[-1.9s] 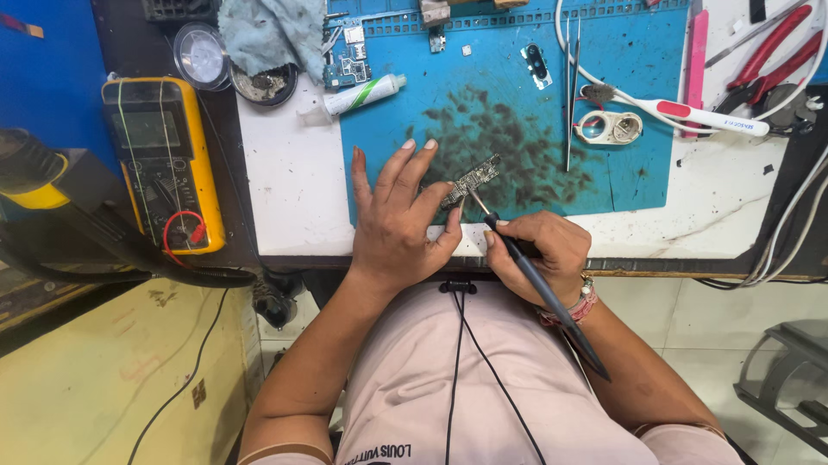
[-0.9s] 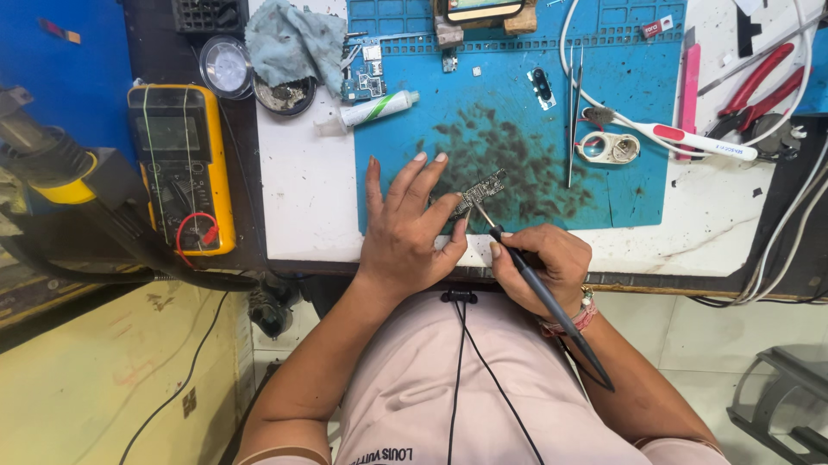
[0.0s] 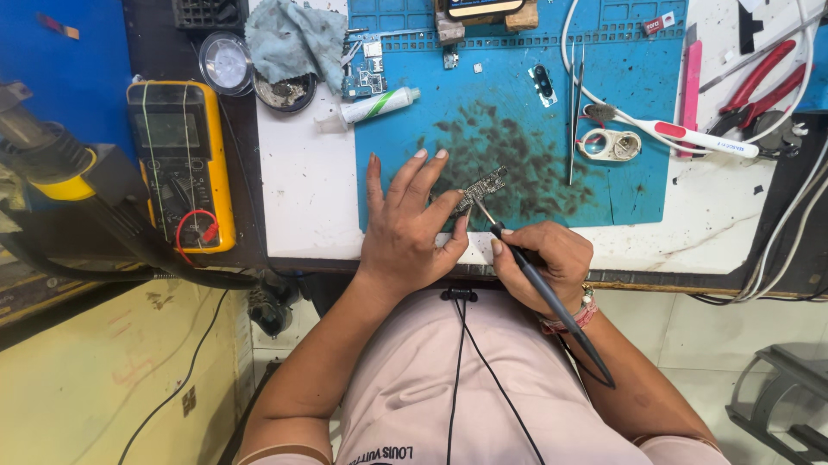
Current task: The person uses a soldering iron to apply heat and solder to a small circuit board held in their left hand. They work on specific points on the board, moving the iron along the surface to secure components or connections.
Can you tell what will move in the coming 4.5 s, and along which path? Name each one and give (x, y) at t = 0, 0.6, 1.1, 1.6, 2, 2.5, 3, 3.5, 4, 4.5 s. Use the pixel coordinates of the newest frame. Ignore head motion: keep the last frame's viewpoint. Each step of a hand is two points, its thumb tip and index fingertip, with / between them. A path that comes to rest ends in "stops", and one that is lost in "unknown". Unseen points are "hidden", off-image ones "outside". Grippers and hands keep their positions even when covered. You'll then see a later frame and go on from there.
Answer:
right hand: (498, 240)/(511, 235) (498, 240)/(511, 235) (503, 237)/(516, 234) (504, 237)/(515, 234) (513, 234)/(527, 226) (504, 235)/(517, 230) stops

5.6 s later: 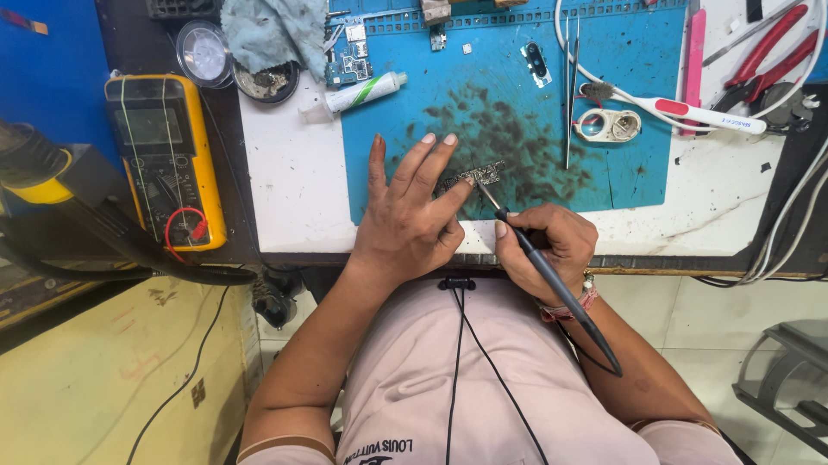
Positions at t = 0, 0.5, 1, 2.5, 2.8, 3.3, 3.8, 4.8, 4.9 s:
black soldering iron: (543, 267) (544, 268) (542, 263) (543, 267) (547, 271) (554, 270) (567, 263) (536, 267) (534, 267)
small dark circuit board: (472, 178) (472, 178) (473, 177) (473, 177) (473, 178) (454, 169) (464, 184) (480, 175) (480, 174)
left hand: (452, 215)/(466, 187) (453, 216)/(466, 187) (453, 214)/(467, 187) (452, 215)/(466, 186) (453, 215)/(467, 187) (463, 202)/(438, 199) (447, 201)/(466, 167) (456, 205)/(449, 181) (456, 204)/(449, 181)
right hand: (501, 221)/(516, 220) (504, 221)/(519, 220) (502, 217)/(516, 214) (501, 219)/(516, 217) (505, 223)/(520, 223) (517, 221)/(530, 218) (537, 220)/(554, 209) (491, 222)/(508, 217) (490, 221)/(507, 217)

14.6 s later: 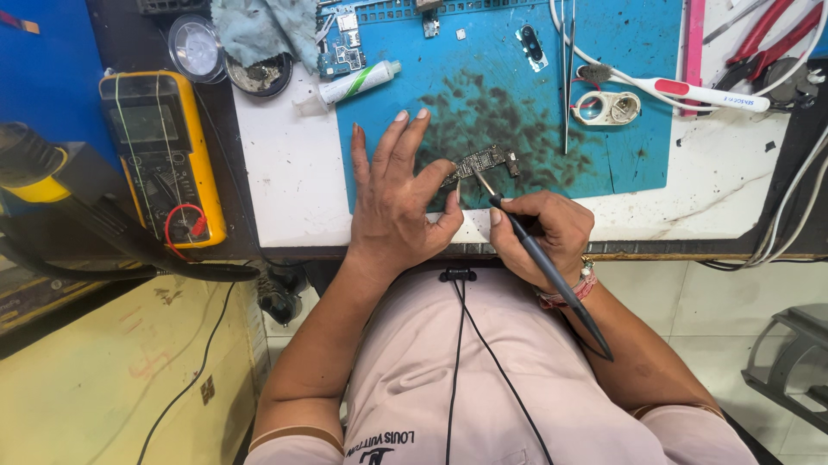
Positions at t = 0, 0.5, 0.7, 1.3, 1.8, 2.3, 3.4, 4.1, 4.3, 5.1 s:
left hand: (453, 195)/(447, 171) (453, 194)/(447, 170) (454, 194)/(447, 170) (454, 195)/(447, 171) (454, 195)/(447, 170) (454, 196)/(447, 170) (454, 194)/(447, 170) (453, 194)/(447, 170) (453, 194)/(447, 170) (437, 186)/(451, 159)

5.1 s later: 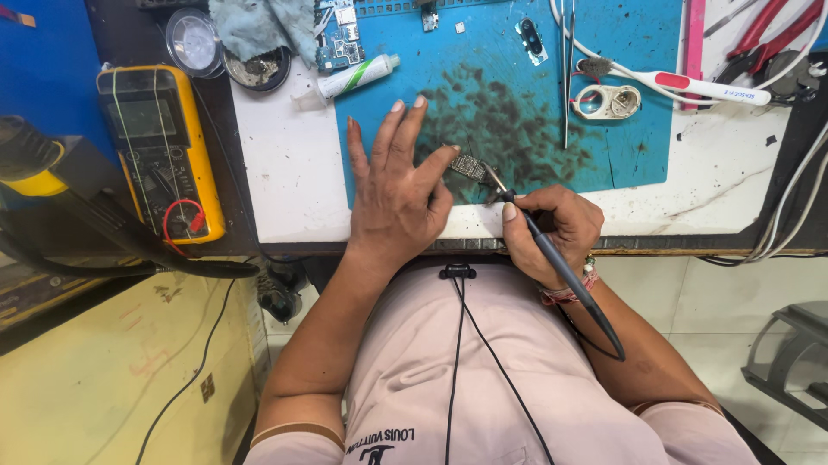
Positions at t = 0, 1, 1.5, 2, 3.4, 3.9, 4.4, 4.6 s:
left hand: (436, 181)/(451, 153) (452, 190)/(450, 167) stops
right hand: (511, 202)/(524, 202) (495, 212)/(511, 211) stops

